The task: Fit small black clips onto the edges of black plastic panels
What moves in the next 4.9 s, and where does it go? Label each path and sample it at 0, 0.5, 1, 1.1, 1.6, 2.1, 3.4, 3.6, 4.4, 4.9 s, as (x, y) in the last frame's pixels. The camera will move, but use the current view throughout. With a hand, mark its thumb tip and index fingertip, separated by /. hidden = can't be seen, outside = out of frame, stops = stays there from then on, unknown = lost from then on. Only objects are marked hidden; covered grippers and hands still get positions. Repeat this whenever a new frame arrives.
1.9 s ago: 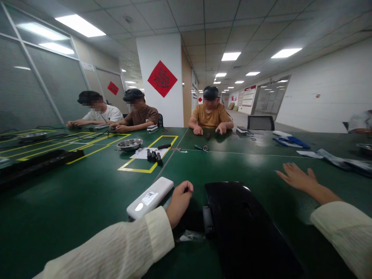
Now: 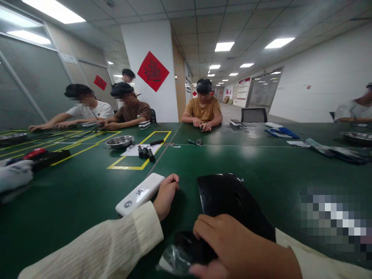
black clip bracket with clear plastic film: (191, 247) (242, 189) (245, 189) (243, 187) (240, 185) (234, 183) (234, 183) (234, 183) (241, 181) (236, 185)
glossy black plastic panel: (234, 209) (234, 209) (234, 209) (234, 209) (234, 209) (234, 209) (234, 209) (226, 207) (230, 211) (221, 200)
left hand: (176, 190)/(176, 184) (178, 190)/(178, 184) (178, 190)/(179, 185) (178, 190)/(179, 186) (177, 194)/(179, 188) (179, 192)/(179, 187) (198, 206)/(209, 218) (198, 204)/(203, 215) (186, 185)/(188, 195) (198, 193)/(200, 203)
right hand: (193, 275)/(197, 247) (232, 167)/(250, 187) (232, 167)/(249, 187) (231, 167)/(245, 186) (225, 168)/(234, 190) (238, 163)/(242, 174) (205, 215)/(200, 213) (204, 207)/(206, 204) (240, 175)/(235, 168) (232, 186)/(222, 185)

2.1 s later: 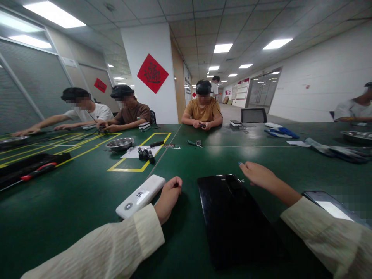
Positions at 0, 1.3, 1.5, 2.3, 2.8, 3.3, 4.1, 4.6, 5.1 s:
black clip bracket with clear plastic film: (237, 188) (237, 188) (237, 188) (242, 183) (237, 186) (230, 191) (226, 199) stops
glossy black plastic panel: (235, 219) (235, 219) (227, 208) (231, 212) (221, 202) (220, 212) (208, 216) stops
left hand: (180, 194)/(180, 189) (199, 208)/(210, 220) (199, 205)/(204, 217) (187, 186)/(189, 197) (199, 195)/(201, 205) (204, 199)/(211, 205) (202, 199)/(202, 208) unknown
right hand: (239, 164)/(243, 175) (206, 217)/(201, 215) (205, 208)/(207, 205) (241, 176)/(236, 169) (233, 187)/(223, 187) (230, 196)/(220, 189) (230, 200)/(223, 191) (232, 202)/(225, 195) (230, 202)/(224, 194)

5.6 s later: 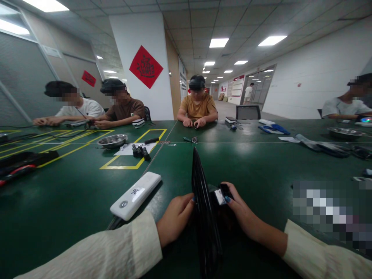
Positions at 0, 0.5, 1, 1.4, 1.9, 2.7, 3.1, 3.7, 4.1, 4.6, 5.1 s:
left hand: (197, 197)/(198, 212) (195, 200)/(195, 208) (195, 208)/(194, 209) (195, 200)/(197, 204) (195, 204)/(193, 208) (195, 204)/(194, 205) (194, 205)/(195, 205) (195, 203)/(196, 203) (196, 203)/(196, 207) (197, 202)/(194, 214) (197, 201)/(196, 208)

